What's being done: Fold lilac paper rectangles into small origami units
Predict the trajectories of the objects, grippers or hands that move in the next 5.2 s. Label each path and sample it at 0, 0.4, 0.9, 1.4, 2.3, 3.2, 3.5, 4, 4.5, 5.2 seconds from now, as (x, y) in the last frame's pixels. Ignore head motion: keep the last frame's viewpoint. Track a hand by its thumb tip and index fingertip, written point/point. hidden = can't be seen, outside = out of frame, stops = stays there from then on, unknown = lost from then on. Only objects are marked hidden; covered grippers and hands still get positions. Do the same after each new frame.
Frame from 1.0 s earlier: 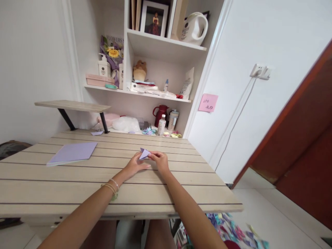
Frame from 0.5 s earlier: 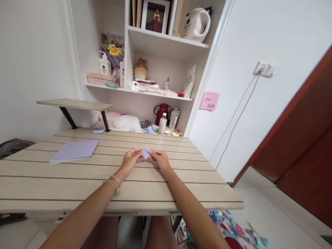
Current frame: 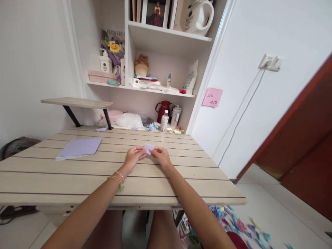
small folded lilac paper: (149, 149) (149, 151) (151, 151) (150, 151) (149, 157) (149, 150) (150, 149) (147, 150) (148, 154) (148, 157)
left hand: (146, 151)/(144, 149) (149, 157)/(146, 153) (150, 156)/(148, 155) (152, 157)/(150, 155) (149, 152)/(148, 157) (148, 152)/(144, 145) (147, 152)/(147, 149) (145, 154)/(145, 149) (145, 152)/(147, 152) (148, 154)/(148, 150)
right hand: (151, 151)/(151, 151) (153, 149)/(152, 150) (155, 147)/(153, 151) (156, 147)/(153, 151) (152, 151)/(148, 153) (153, 150)/(154, 146) (153, 151)/(153, 146) (151, 157)/(150, 150) (152, 153)/(150, 152) (152, 154)/(151, 151)

